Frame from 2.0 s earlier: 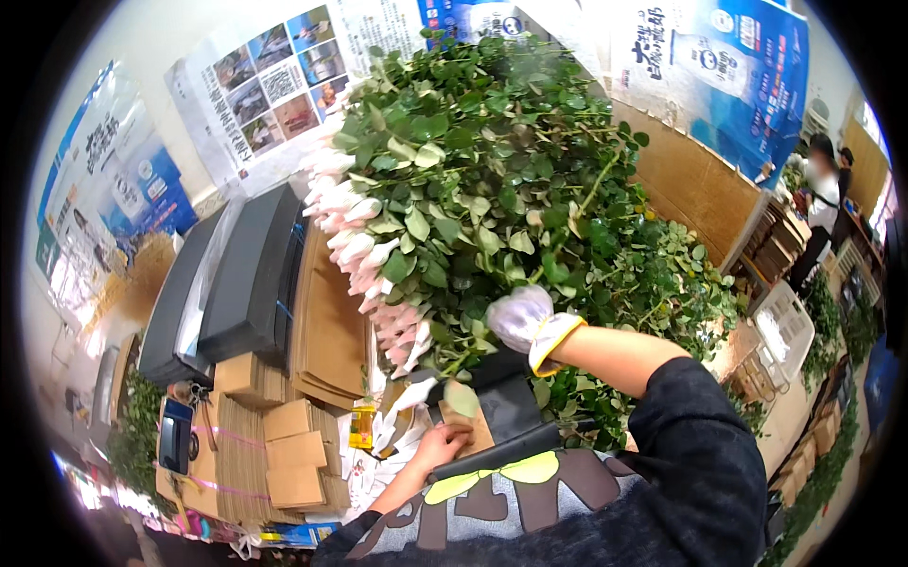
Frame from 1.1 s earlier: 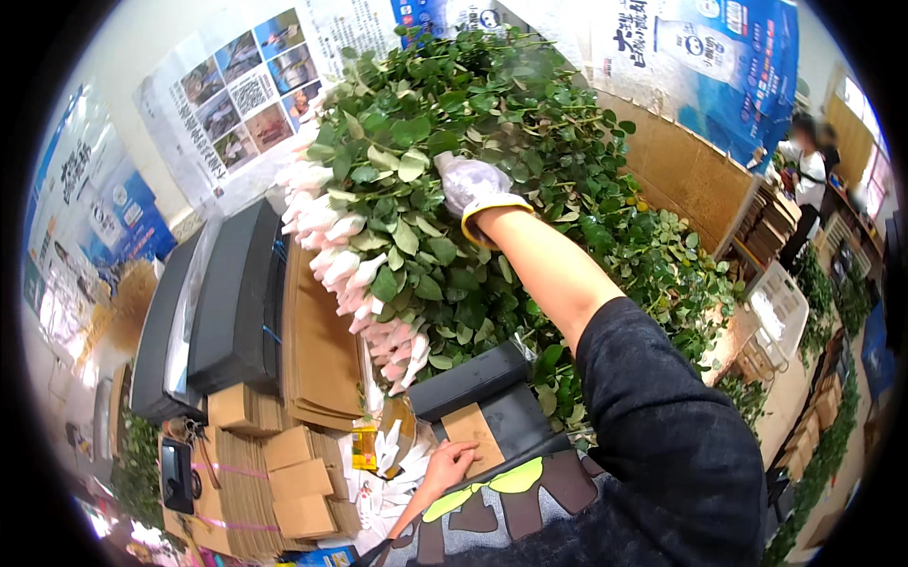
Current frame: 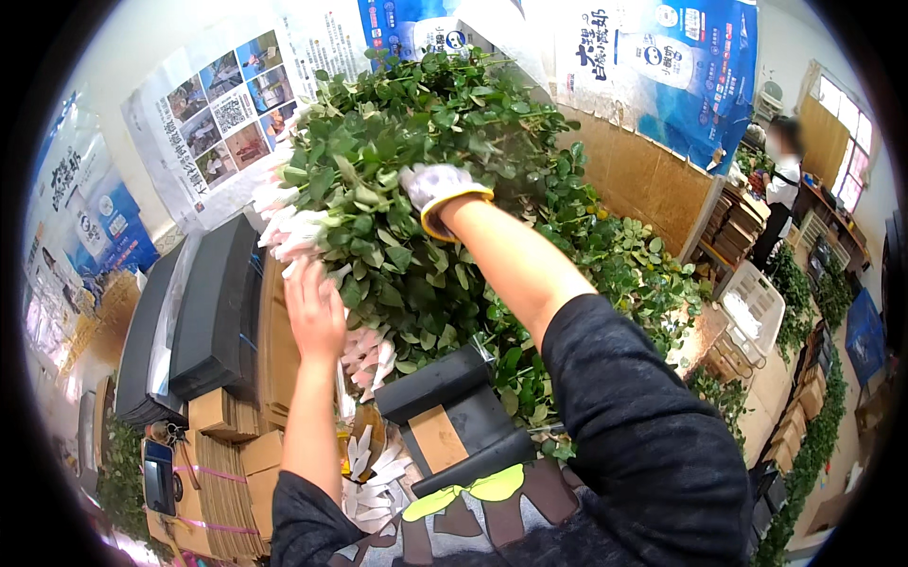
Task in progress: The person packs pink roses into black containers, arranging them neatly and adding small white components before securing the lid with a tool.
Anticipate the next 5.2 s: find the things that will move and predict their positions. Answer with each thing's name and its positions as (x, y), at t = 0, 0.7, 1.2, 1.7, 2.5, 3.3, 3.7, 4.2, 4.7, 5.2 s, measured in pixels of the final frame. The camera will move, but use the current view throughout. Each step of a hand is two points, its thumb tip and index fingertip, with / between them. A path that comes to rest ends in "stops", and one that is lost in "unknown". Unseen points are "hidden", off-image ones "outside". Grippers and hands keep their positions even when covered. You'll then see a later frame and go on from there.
bunch of pink roses: hidden hidden hidden hidden hidden hidden hidden (379, 162) (307, 159) (330, 163)
rose with white net sleeve: (340, 210) (314, 196) (402, 196) hidden hidden hidden hidden hidden hidden hidden
rose with white net sleeve: hidden hidden hidden hidden (335, 151) (355, 151) hidden hidden hidden hidden
left hand: (333, 293)/(317, 266) (316, 245)/(291, 228) (306, 251)/(299, 236) (297, 233)/(285, 228) (309, 246)/(302, 226) (315, 241)/(309, 215) (305, 222)/(298, 199) (313, 229)/(276, 194) (317, 250)/(288, 217) (320, 269)/(310, 250)
right hand: (410, 177)/(414, 175) (413, 177)/(409, 178) (494, 174)/(492, 176) (491, 366)/(485, 354) (388, 153)/(394, 156) (547, 144)/(547, 155) (531, 331)/(512, 312) (375, 169)/(371, 162) (321, 157)/(314, 151) (337, 171)/(334, 162)

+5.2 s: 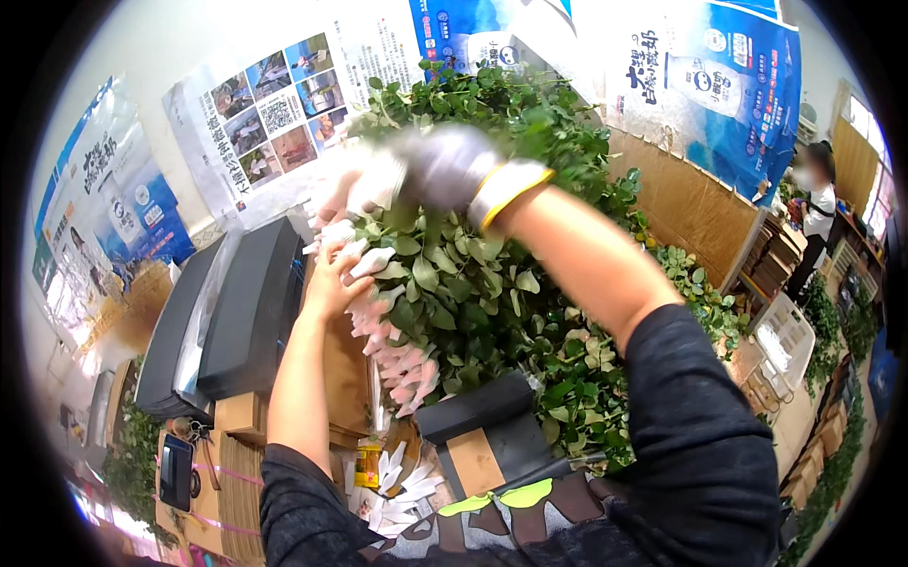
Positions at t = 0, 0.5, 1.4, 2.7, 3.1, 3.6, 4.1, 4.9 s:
bunch of pink roses: (390, 177) (418, 252) (468, 375) (469, 421) (474, 407) (468, 322) (476, 309) (461, 456)
white foam net sleeve: hidden hidden (474, 396) (487, 432) (484, 424) (482, 355) (420, 472) hidden
white foam net sleeve: hidden hidden (455, 372) (449, 424) (434, 477) hidden hidden hidden
left hand: (368, 282)/(359, 263) (372, 258)/(366, 231) (431, 394)/(423, 368) (439, 485)/(439, 474) (432, 503)/(426, 485) (445, 513)/(409, 514) (409, 501)/(374, 498) (394, 519)/(398, 525)
right hand: (398, 186)/(395, 176) outside (489, 360)/(450, 345) (491, 395)/(476, 390) (492, 392)/(471, 383) (457, 370)/(414, 336) (486, 296)/(448, 276) (529, 448)/(508, 428)

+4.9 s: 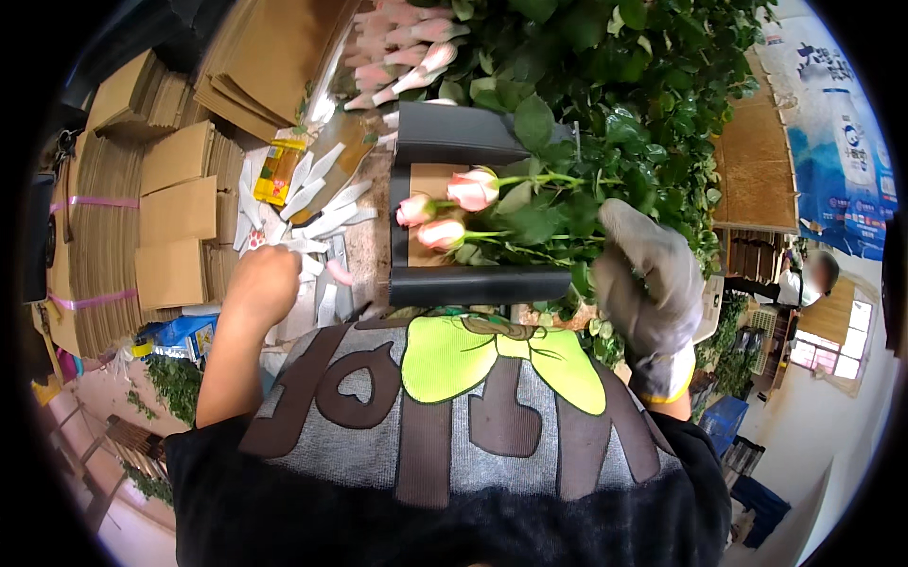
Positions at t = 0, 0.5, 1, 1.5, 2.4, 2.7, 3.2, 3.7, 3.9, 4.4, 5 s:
bunch of pink roses: (468, 213) (457, 189) (451, 209) (444, 211) (450, 232) (432, 228) (425, 228) (422, 221) (426, 222) (431, 219) (439, 221)
left hand: (296, 269)/(298, 280) (387, 247)/(403, 245) (392, 236)/(405, 231) (421, 272)/(440, 254) (422, 252)/(435, 225) (419, 246)/(430, 207) (415, 227)/(429, 206) (415, 219)/(424, 203) (419, 220)/(431, 200) (424, 220)/(437, 183) (427, 222)/(439, 191)
right hand: (583, 257)/(585, 214) (492, 207)/(495, 202) (472, 262)/(463, 251) (469, 258)/(471, 247) (542, 212)/(546, 196) (486, 195)/(490, 184) (522, 219)/(510, 179) (605, 226)/(606, 225) (588, 236)/(583, 220) (620, 180)/(617, 141) (720, 203)/(722, 179)

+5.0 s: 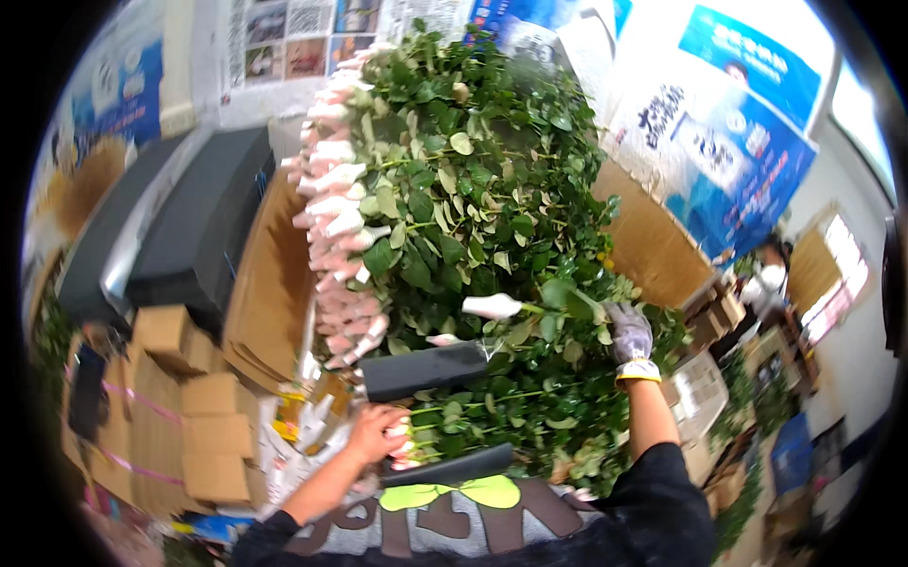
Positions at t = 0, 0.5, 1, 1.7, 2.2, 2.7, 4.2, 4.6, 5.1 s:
pink rose with leafy stem: hidden hidden (385, 169) (666, 58) (440, 414) (417, 397) (420, 424) (409, 429) (408, 422)
white foam net sleeve: hidden hidden hidden (632, 44) (425, 416) (404, 398) (416, 425) (395, 429) (246, 426)
right hand: (614, 324)/(607, 306) (508, 294)/(506, 288) (434, 161)/(432, 153) (696, 115)/(698, 91) (503, 400)/(480, 387) (447, 402)/(442, 394) (435, 406)/(414, 394) (411, 427)/(406, 406) (433, 423)/(428, 416)

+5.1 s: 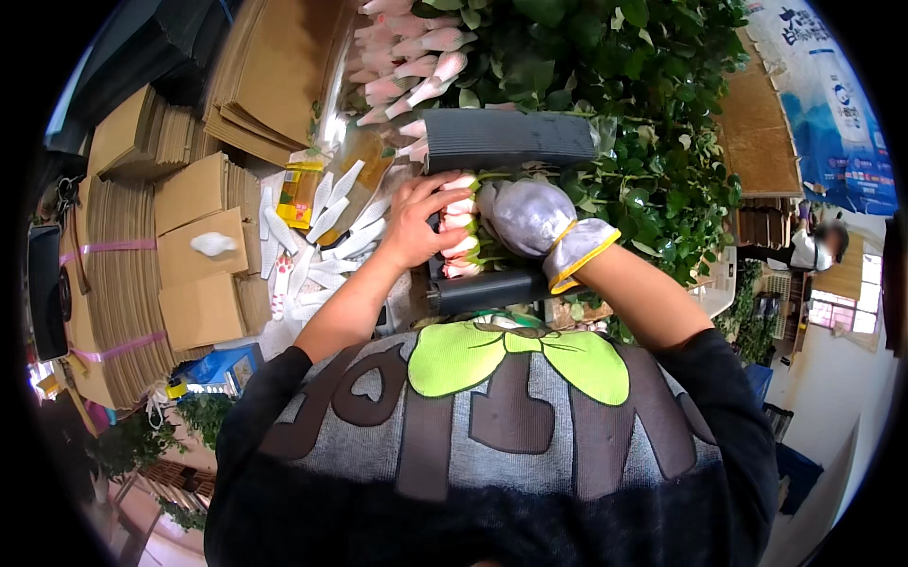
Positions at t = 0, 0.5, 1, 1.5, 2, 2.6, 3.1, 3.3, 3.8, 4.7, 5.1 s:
black corrugated wrapping sheet: (502, 215) (502, 215) (502, 215) (502, 215) (502, 215) (502, 215) (527, 239) (524, 261) (510, 161) (498, 162) (497, 170)
bunch of pink roses: (467, 232) (466, 231) (461, 220) (461, 216) (464, 224) (469, 214) (460, 173) hidden hidden hidden hidden
left hand: (458, 233)/(466, 195) (455, 237)/(457, 199) (457, 229)/(452, 192) (457, 248)/(466, 210) (461, 249)/(460, 212) (470, 250)/(464, 215) (465, 214)/(466, 180) (455, 202)/(455, 174) (457, 219)/(459, 199) (435, 164)/(429, 147) (456, 160)/(453, 156)
right hand: (497, 214)/(491, 202) (484, 211)/(480, 183) (509, 215)/(504, 201) (494, 247)/(488, 236) (501, 257)/(506, 254) (564, 220)/(552, 186) (623, 258)/(609, 235) (602, 291)/(573, 267) (455, 256)/(432, 252) (464, 249)/(455, 245) (448, 240)/(444, 234)

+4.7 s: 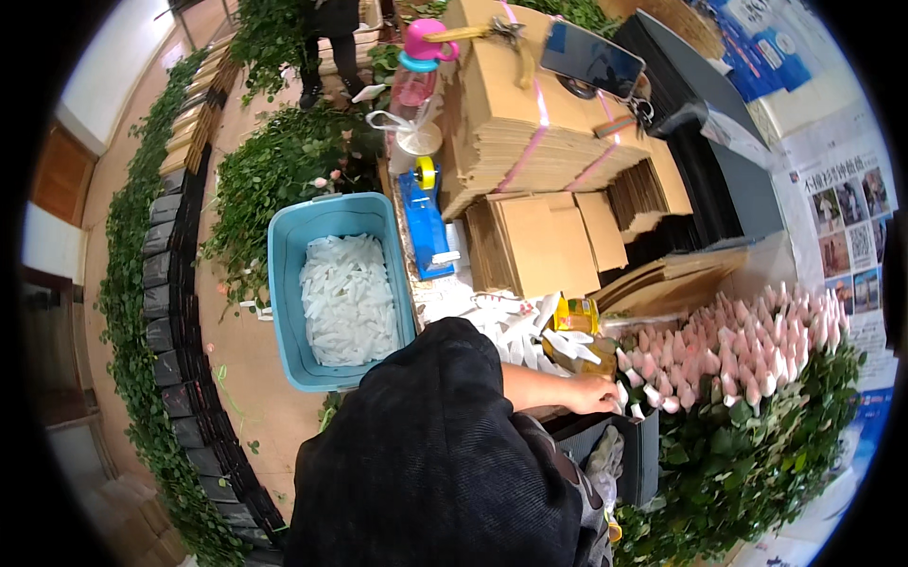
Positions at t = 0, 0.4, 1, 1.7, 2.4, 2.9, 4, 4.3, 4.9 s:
black corrugated wrapping sheet: (613, 451) (612, 453) (609, 452) (625, 408) (595, 423) (572, 434) (563, 465) (584, 464) (584, 464)
small brown cardboard piece: (550, 244) (550, 244) (551, 240) (618, 447) (597, 481) (582, 502) (564, 451) (572, 449) (568, 435)
left hand: (605, 412)/(612, 403) (614, 426)/(610, 421) (619, 419)/(612, 413) (586, 426)/(580, 418) (584, 407)/(578, 394) (604, 406)/(595, 391) (598, 418)/(593, 396) (567, 462)/(580, 446) (552, 453)/(593, 453)
right hand: (566, 452)/(566, 445) (588, 444)/(589, 440) (560, 300)/(546, 254) (661, 541)/(656, 514) outside/(634, 559) (629, 525)/(621, 508) (595, 464)/(591, 465) (602, 459)/(591, 468) (577, 472)/(577, 469)

